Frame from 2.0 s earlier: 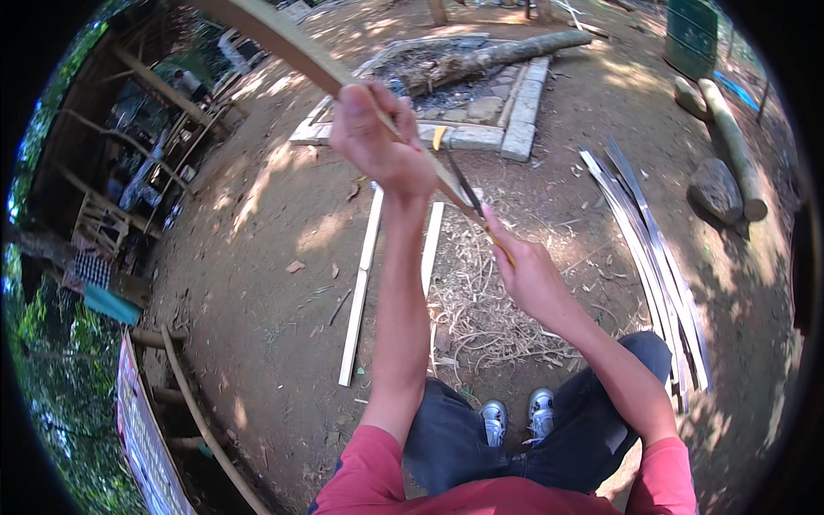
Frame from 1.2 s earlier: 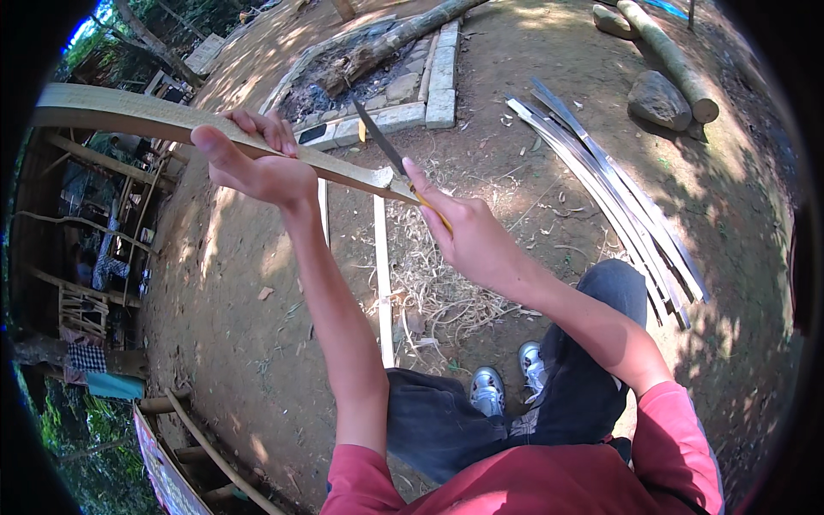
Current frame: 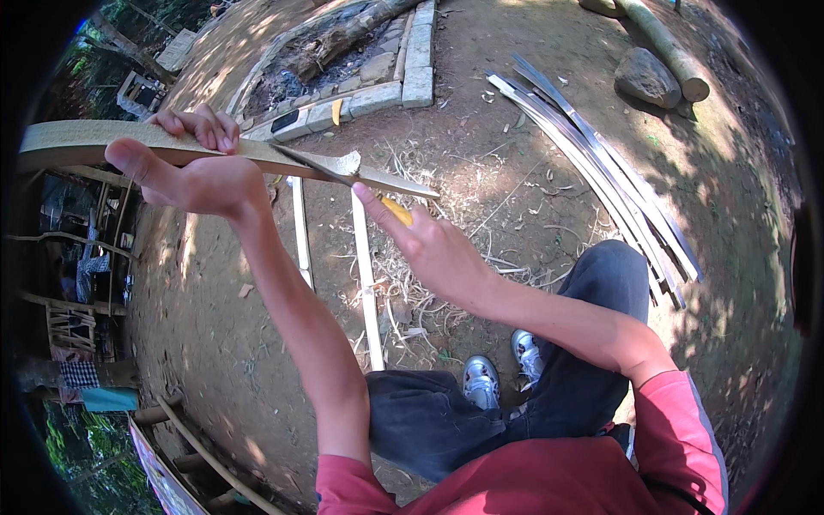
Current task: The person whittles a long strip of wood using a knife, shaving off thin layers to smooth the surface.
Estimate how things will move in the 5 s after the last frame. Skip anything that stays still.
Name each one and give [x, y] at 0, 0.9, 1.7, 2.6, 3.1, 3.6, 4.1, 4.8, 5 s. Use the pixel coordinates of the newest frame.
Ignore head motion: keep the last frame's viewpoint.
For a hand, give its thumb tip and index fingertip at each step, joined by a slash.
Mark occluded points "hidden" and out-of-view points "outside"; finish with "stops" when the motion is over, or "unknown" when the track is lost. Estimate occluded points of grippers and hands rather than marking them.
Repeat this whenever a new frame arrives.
long pale wooden strip: [245, 154] [252, 157] [235, 158] [238, 166] [228, 167] [235, 165] [210, 182] [212, 181] [202, 191]
yellow-handled knife: [350, 184] [365, 183] [345, 190] [336, 189] [375, 177] [356, 186] [367, 196] [375, 193] [363, 158]
left hand: [100, 161]/[177, 135] [105, 163]/[185, 134] [99, 169]/[175, 139] [100, 182]/[175, 145] [97, 187]/[170, 147] [102, 176]/[177, 143] [73, 188]/[136, 159] [67, 203]/[150, 154] [57, 228]/[140, 171]
right hand: [416, 229]/[370, 184] [410, 222]/[373, 176] [405, 236]/[372, 184] [397, 237]/[349, 189] [393, 206]/[376, 156] [390, 225]/[365, 177] [401, 226]/[406, 212] [400, 221]/[415, 213] [379, 207]/[398, 194]

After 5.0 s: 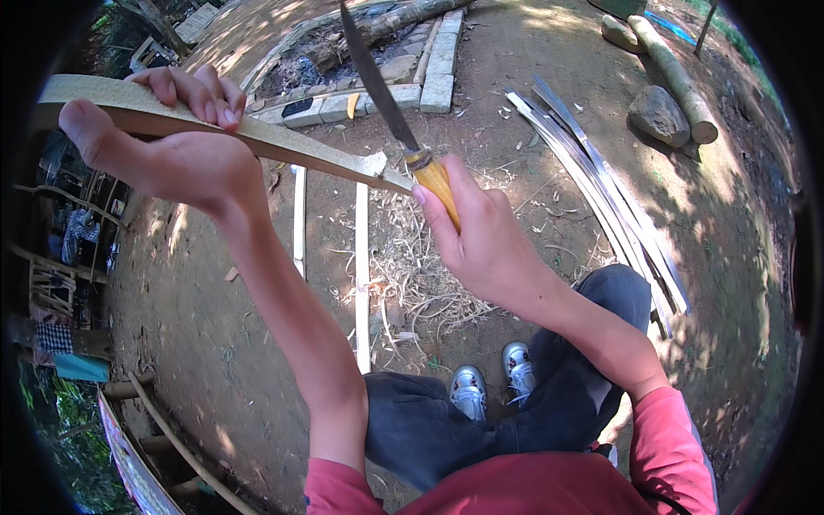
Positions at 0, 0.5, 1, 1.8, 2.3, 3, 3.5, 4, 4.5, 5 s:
long pale wooden strip: [254, 136] [274, 125] [276, 130] [257, 146] [262, 145] [253, 155] [248, 145] [255, 146] [289, 136] [297, 141]
yellow-handled knife: [412, 148] [426, 159] [418, 192] [404, 185] [407, 188] [450, 109] [415, 165] [402, 179] [431, 199] [418, 172]
left hand: [68, 129]/[179, 100] [71, 113]/[203, 75] [68, 116]/[201, 82] [66, 146]/[185, 96] [71, 146]/[193, 90] [63, 146]/[185, 92] [71, 153]/[180, 100] [75, 145]/[186, 99] [83, 115]/[212, 77] [87, 120]/[211, 84]
right hand: [422, 200]/[439, 192] [440, 191]/[447, 184] [434, 224]/[445, 213] [414, 213]/[417, 224] [419, 220]/[427, 210] [437, 171]/[447, 173] [425, 199]/[434, 186] [413, 203]/[416, 209] [444, 224]/[447, 216] [422, 213]/[433, 199]

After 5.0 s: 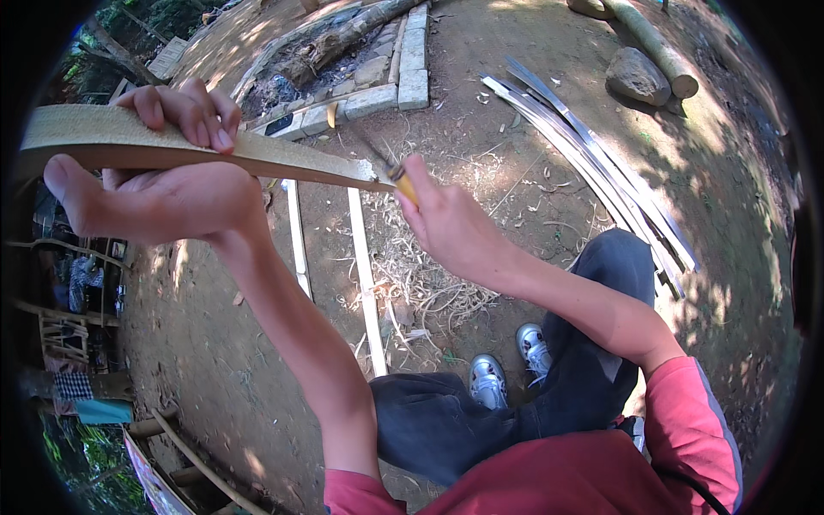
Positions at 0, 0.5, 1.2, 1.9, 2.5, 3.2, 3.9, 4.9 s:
long pale wooden strip: [251, 154] [242, 161] [246, 154] [238, 157] [233, 155] [227, 161] [251, 151] [258, 147]
yellow-handled knife: [390, 166] [400, 103] [396, 137] [385, 185] [400, 158] [375, 182] [375, 187] [402, 99]
left hand: [57, 174]/[165, 119] [50, 197]/[148, 134] [48, 186]/[159, 117] [48, 188]/[155, 123] [57, 182]/[158, 117] [49, 197]/[146, 130] [51, 178]/[155, 122] [53, 186]/[165, 108]
right hand: [401, 206]/[411, 190] [398, 154]/[414, 151] [406, 178]/[417, 169] [398, 210]/[407, 206] [409, 200]/[418, 188] [394, 215]/[397, 200] [397, 215]/[407, 206] [410, 152]/[418, 148]

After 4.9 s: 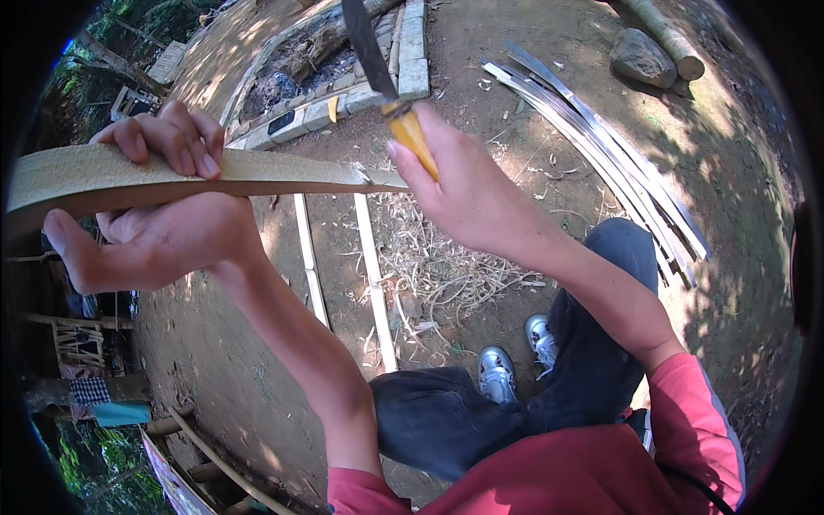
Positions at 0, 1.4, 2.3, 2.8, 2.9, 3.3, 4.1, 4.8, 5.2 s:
long pale wooden strip: [236, 171] [107, 229] [175, 214] [178, 212] [182, 207] [191, 202] stops
yellow-handled knife: [390, 98] [441, 135] [372, 199] [362, 200] [363, 162] [375, 194] [379, 203] [393, 148] [392, 135]
left hand: [51, 236]/[145, 143] [47, 279]/[99, 207] [45, 255]/[104, 201] [38, 250]/[98, 201] [41, 250]/[103, 197] [38, 247]/[106, 187] [43, 256]/[117, 168] [45, 265]/[114, 175] [43, 271]/[112, 177]
right hand: [401, 152]/[411, 147] [466, 156]/[469, 138] [392, 230]/[396, 208] [386, 227]/[395, 209] [381, 219]/[390, 197] [390, 208]/[400, 193] [400, 234]/[407, 219] [398, 208]/[405, 197] [389, 201]/[399, 188]

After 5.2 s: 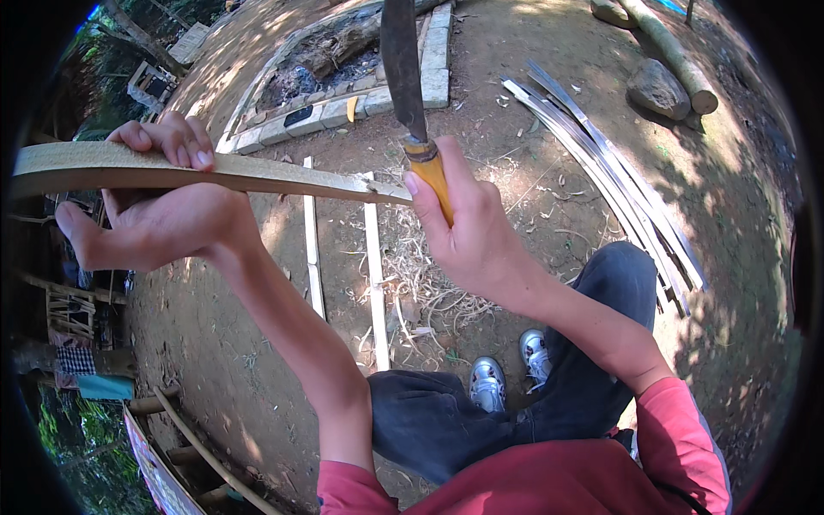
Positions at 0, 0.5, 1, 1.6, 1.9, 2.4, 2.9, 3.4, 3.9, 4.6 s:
long pale wooden strip: [229, 173] [234, 167] [242, 171] [267, 154] [278, 157] [269, 164] [257, 161] [259, 135] [206, 115] [229, 146]
yellow-handled knife: [418, 139] [420, 142] [426, 153] [410, 199] [412, 177] [407, 194] [410, 161] [435, 152] [417, 89] [395, 121]
left hand: [63, 215]/[147, 137] [62, 203]/[154, 123] [124, 149]/[158, 144] [177, 153]/[171, 121] [194, 148]/[172, 122] [171, 146]/[178, 133] [192, 160]/[166, 130] [225, 118]/[213, 124] [199, 110]/[179, 98] [203, 157]/[173, 134]
right hand: [410, 201]/[418, 190] [414, 198]/[423, 201] [443, 190]/[456, 185] [425, 230]/[436, 221] [426, 214]/[437, 208] [419, 219]/[432, 211] [423, 200]/[435, 190] [454, 181]/[459, 165] [416, 127]/[425, 129] [394, 167]/[408, 159]

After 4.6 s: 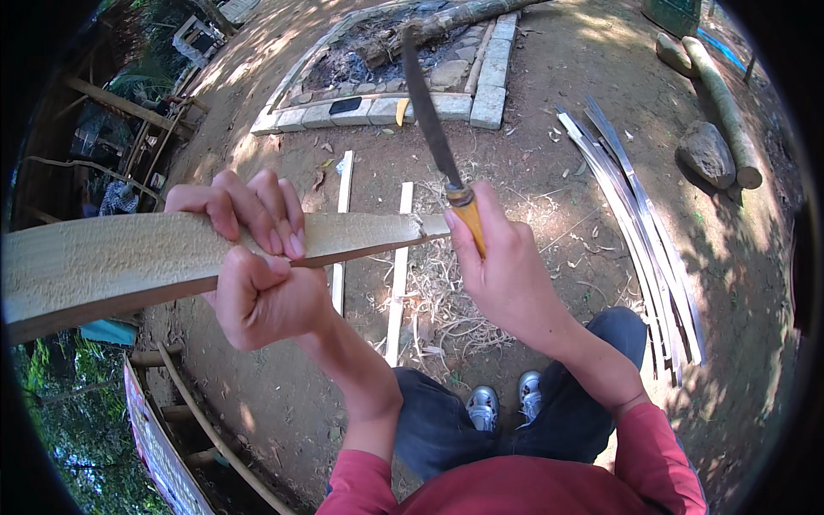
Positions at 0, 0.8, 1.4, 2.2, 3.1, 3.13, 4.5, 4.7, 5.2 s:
long pale wooden strip: [290, 241] [319, 251] [351, 253] [339, 251] [327, 252] [322, 253] [313, 232] [311, 231] [309, 237]
yellow-handled knife: [456, 184] [446, 239] [455, 243] [471, 198] [453, 217] [461, 205] [476, 228] [476, 237] [467, 246]
left hand: [261, 251]/[221, 217] [281, 266]/[242, 240] [308, 260]/[270, 235] [303, 244]/[278, 252] [300, 234]/[278, 262] [303, 235]/[280, 262] [300, 178]/[298, 227] [295, 174]/[294, 227] [282, 180]/[286, 229]
right hand: [447, 236]/[461, 226] [452, 259]/[464, 245] [463, 259]/[477, 244] [464, 254]/[476, 235] [463, 250]/[471, 233] [463, 247]/[472, 231] [474, 274]/[467, 248] [476, 283]/[465, 264] [475, 289]/[453, 276]

